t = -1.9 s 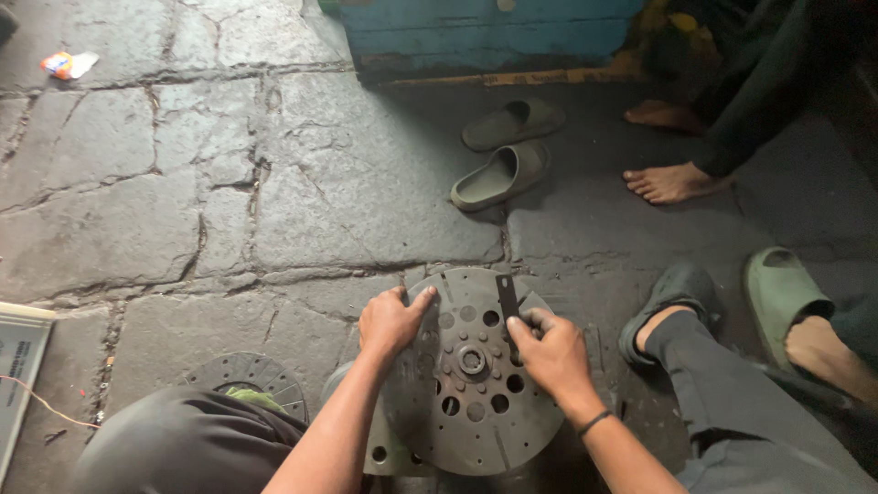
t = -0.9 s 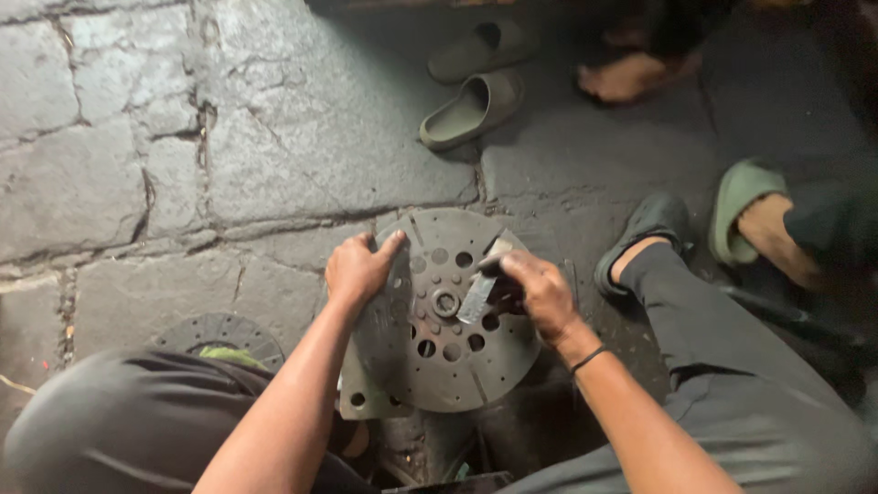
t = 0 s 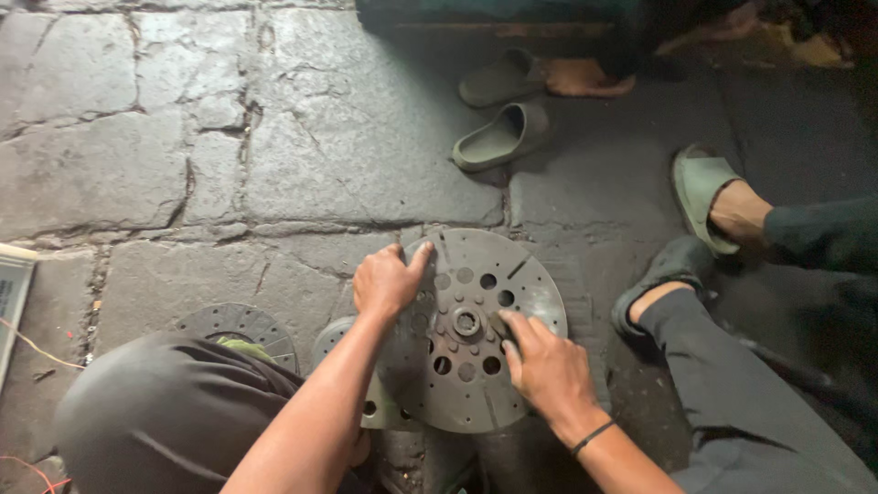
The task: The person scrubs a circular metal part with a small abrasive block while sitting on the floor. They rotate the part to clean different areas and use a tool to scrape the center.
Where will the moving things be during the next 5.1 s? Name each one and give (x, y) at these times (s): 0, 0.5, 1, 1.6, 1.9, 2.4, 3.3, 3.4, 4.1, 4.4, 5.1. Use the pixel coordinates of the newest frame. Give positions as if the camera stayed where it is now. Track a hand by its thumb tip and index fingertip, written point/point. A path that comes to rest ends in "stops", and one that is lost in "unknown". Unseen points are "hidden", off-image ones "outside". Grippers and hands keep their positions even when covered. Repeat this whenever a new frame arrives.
flat dark metal blade with abrasive paper: (505, 329) (487, 317) (494, 324) (483, 310) (487, 302) (495, 333) (515, 309) (516, 304) (498, 313) (509, 306) (513, 320)
right hand: (505, 348)/(503, 311) (489, 338)/(492, 307) (497, 341)/(492, 312) (488, 333)/(481, 299) (487, 323)/(488, 289) (495, 352)/(494, 311) (520, 313)/(525, 285) (520, 307)/(525, 291) (480, 314)/(481, 303) (490, 314)/(506, 318) (495, 319)/(498, 315)

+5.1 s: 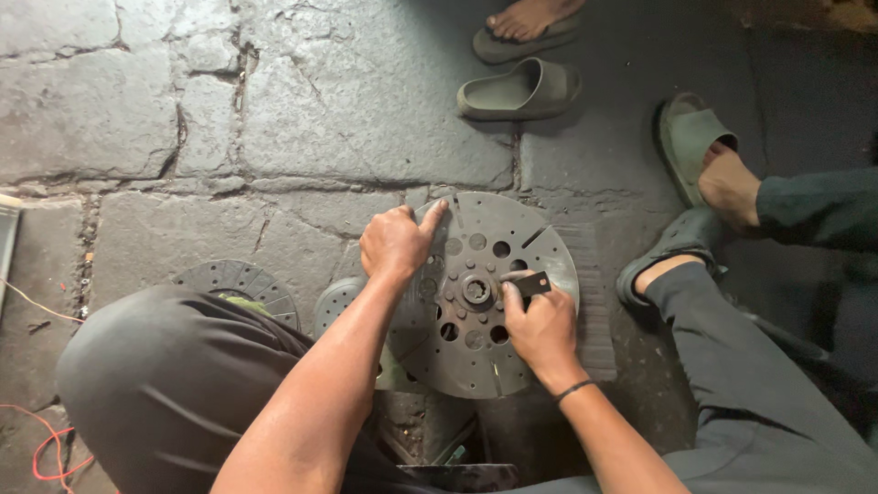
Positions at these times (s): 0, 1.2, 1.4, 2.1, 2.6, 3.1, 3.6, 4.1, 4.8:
flat dark metal blade with abrasive paper: (524, 287) (520, 284) (540, 265) (535, 260) (533, 269) (527, 274) (521, 274) (526, 281) (517, 282)
right hand: (507, 285)/(508, 281) (508, 285)/(507, 279) (521, 269)/(523, 275) (513, 259)/(521, 266) (513, 266)/(515, 253) (510, 270)/(509, 254) (507, 272)/(507, 257) (509, 276)/(507, 263) (514, 282)/(520, 274)

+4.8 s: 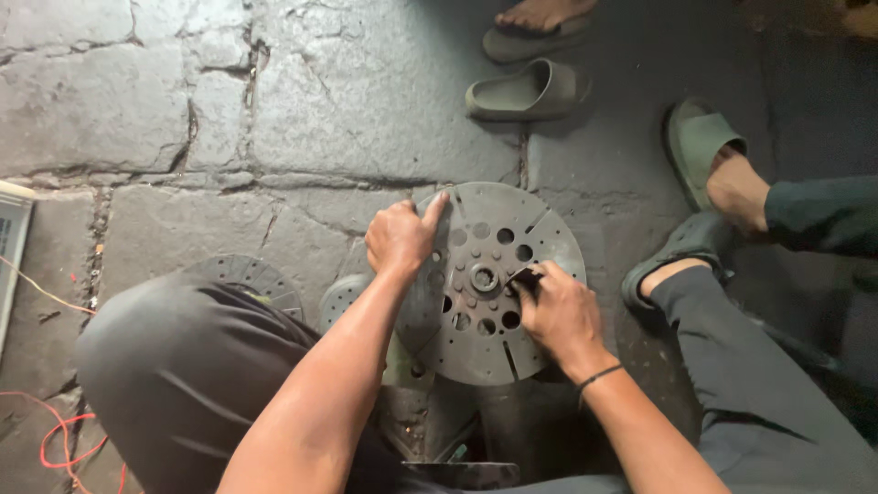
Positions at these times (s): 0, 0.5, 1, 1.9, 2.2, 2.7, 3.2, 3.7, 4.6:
flat dark metal blade with abrasive paper: (523, 277) (532, 276) (541, 253) (546, 270) (543, 287) (537, 286) (539, 280) (538, 269) (645, 262)
left hand: (446, 195)/(414, 213) (445, 195)/(412, 215) (444, 194)/(413, 213) (443, 195)/(412, 216) (445, 194)/(412, 215) (446, 192)/(415, 214) (445, 192)/(414, 212) (444, 191)/(412, 212) (539, 242)/(526, 242)
right hand: (519, 278)/(525, 270) (520, 282)/(523, 272) (519, 264)/(527, 259) (511, 277)/(527, 302) (510, 289)/(522, 302) (511, 286)/(521, 293) (513, 281)/(527, 299) (509, 277)/(522, 296) (620, 260)/(599, 282)

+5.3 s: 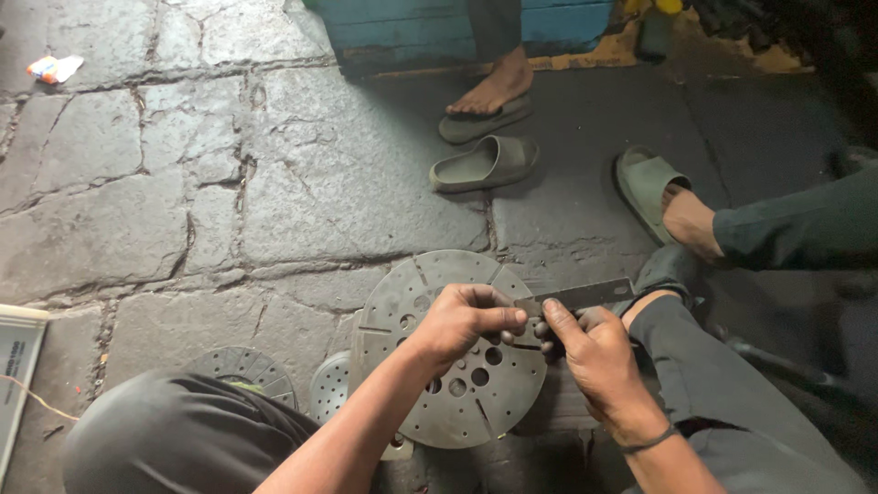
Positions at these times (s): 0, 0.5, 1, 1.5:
flat dark metal blade with abrasive paper: (576, 298) (588, 291) (613, 283) (593, 294)
left hand: (519, 315)/(519, 317) (486, 290)/(494, 287) (343, 236)/(332, 223) (442, 339)/(445, 252)
right hand: (550, 305)/(540, 331) (560, 294)/(548, 317) (579, 286)/(571, 312) (567, 299)/(568, 315)

